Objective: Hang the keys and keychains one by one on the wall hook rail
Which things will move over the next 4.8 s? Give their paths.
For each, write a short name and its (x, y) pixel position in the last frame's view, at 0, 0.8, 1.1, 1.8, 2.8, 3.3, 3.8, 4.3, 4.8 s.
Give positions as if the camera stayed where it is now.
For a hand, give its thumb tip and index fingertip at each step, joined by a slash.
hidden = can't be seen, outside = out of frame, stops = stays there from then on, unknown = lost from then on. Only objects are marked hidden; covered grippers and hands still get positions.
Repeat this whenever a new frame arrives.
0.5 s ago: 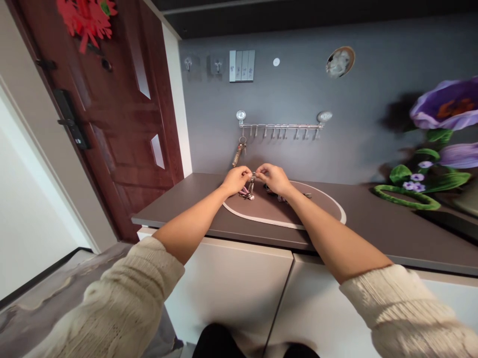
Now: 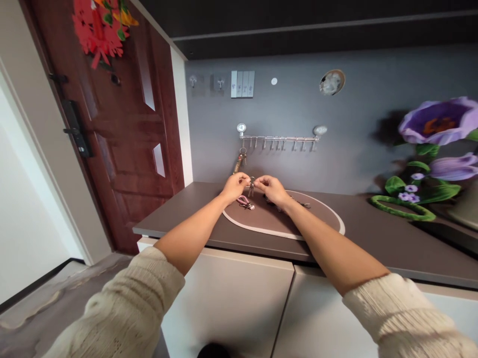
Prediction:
silver keys on a ring: (252, 187) (254, 178) (253, 161) (247, 155) stops
left hand: (250, 179)/(250, 181) (247, 178)/(248, 182) (241, 180)/(243, 184) (241, 180)/(243, 185) (242, 182)/(243, 186) (242, 183)/(243, 186) (249, 191)/(249, 193) (250, 199)/(248, 202) (249, 189)/(246, 191)
right hand: (254, 182)/(255, 184) (257, 171)/(259, 174) (257, 156)/(258, 157) (254, 148)/(254, 147) (254, 159)/(253, 157) (259, 160)/(258, 160) (266, 174)/(264, 175) (263, 187)/(260, 187) (262, 188)/(258, 188)

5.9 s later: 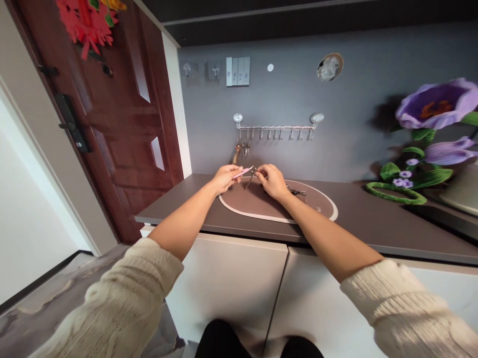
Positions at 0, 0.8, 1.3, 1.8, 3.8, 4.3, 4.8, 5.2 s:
pink loop keychain with keys: (246, 173) (251, 183) (250, 185) (251, 183) (251, 153) stops
left hand: (244, 168)/(242, 172) (244, 170)/(244, 173) (254, 171)/(254, 172) (252, 168)/(252, 169) (242, 172)/(244, 177) (243, 173)/(244, 176) (256, 172)/(259, 173) (258, 179)/(266, 176)
right hand: (257, 173)/(256, 175) (263, 167)/(261, 170) (257, 166)/(256, 170) (255, 169)/(256, 172) (257, 141)/(256, 145) (264, 143)/(262, 144) (275, 164)/(274, 163) (278, 177)/(274, 175)

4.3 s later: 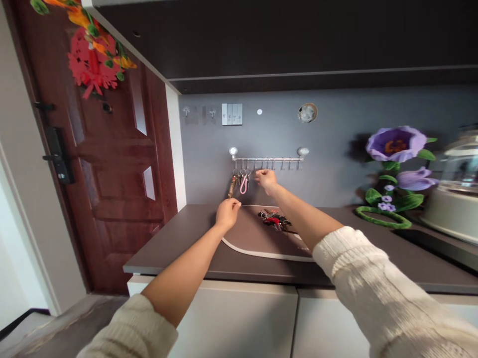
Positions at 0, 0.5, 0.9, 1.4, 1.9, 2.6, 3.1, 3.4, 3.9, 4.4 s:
small black-headed key on a ring: (262, 215) (262, 215) (262, 215) (262, 215) (260, 212) (263, 205) (266, 203) (265, 188) (258, 171) (255, 173)
left hand: (239, 204)/(241, 207) (252, 202)/(255, 203) (254, 208)/(261, 204) (255, 212)/(257, 213) (258, 206)/(260, 207) (264, 200)/(264, 200) (261, 197)/(263, 197) (252, 198)/(255, 200) (249, 202)/(253, 205) (249, 202)/(253, 205)
right hand: (257, 173)/(256, 174) (270, 193)/(269, 193) (274, 206)/(269, 203) (272, 208)/(269, 207) (271, 210)/(268, 209) (265, 202)/(266, 204) (267, 199)/(269, 202) (266, 183)/(268, 186) (260, 168)/(259, 169) (258, 169)/(257, 171)

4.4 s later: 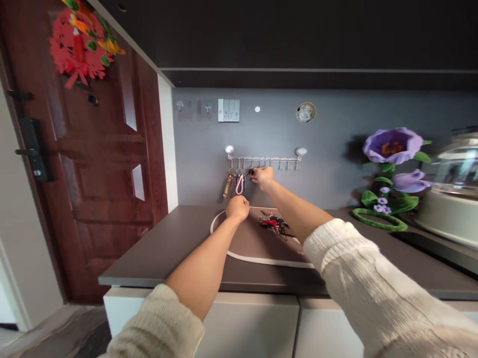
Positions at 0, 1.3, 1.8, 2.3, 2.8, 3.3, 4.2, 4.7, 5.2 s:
single silver key on a ring: hidden (264, 216) (264, 216) (264, 216) (260, 213) (262, 208) (263, 205) (269, 199) (265, 178)
left hand: (245, 203)/(249, 206) (253, 206)/(254, 207) (258, 213)/(258, 213) (259, 217)/(259, 220) (256, 210)/(258, 212) (256, 205)/(258, 207) (260, 201)/(259, 202) (255, 202)/(257, 203) (254, 205)/(256, 206)
right hand: (254, 169)/(254, 171) (264, 179)/(262, 183) (268, 202)/(267, 203) (266, 215)/(263, 214) (264, 215)/(261, 215) (262, 212)/(261, 209) (263, 202)/(265, 205) (269, 197)/(271, 199) (266, 174)/(266, 175)

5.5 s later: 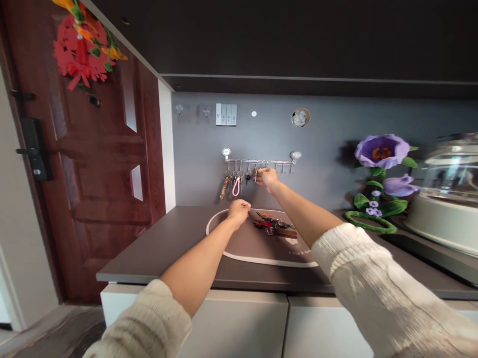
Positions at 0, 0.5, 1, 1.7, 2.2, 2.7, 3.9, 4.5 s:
black-headed key bunch: hidden hidden hidden (260, 223) (257, 224) (253, 216) (259, 212) (262, 207)
left hand: (250, 206)/(252, 208) (249, 205)/(252, 207) (250, 205)/(252, 206) (258, 220)/(256, 218) (255, 227)/(253, 225) (253, 213)/(252, 213) (257, 206)/(255, 206) (252, 208)/(254, 209)
right hand: (258, 171)/(258, 172) (257, 175)/(257, 175) (258, 179)/(259, 179) (268, 202)/(267, 202) (265, 211)/(262, 211) (264, 212)/(261, 212) (261, 207)/(262, 209) (264, 201)/(265, 202)

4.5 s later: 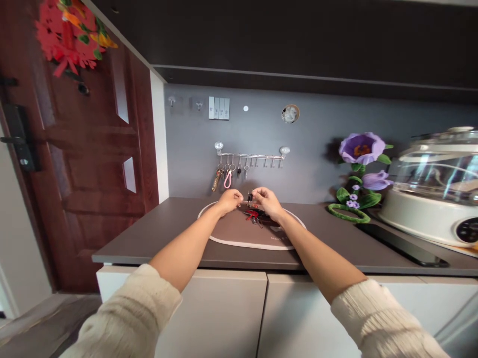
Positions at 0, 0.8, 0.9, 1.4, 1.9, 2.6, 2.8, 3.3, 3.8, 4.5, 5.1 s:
black-headed key bunch: (250, 198) (252, 169) stops
left hand: (242, 199)/(243, 200) (243, 204)/(244, 205) (243, 204)/(244, 205) (242, 203)/(244, 205) (244, 204)/(245, 205) (247, 205)/(248, 205) (248, 206)/(249, 205) (246, 206)/(247, 206) (245, 207)/(247, 208) (245, 207)/(247, 207) (251, 209)/(255, 209)
right hand: (252, 192)/(254, 194) (257, 165)/(255, 165) (257, 165)/(254, 165) (255, 169)/(254, 169) (258, 172)/(255, 172) (263, 178)/(260, 179) (264, 184)/(261, 185) (260, 198)/(260, 202) (261, 211)/(258, 211) stops

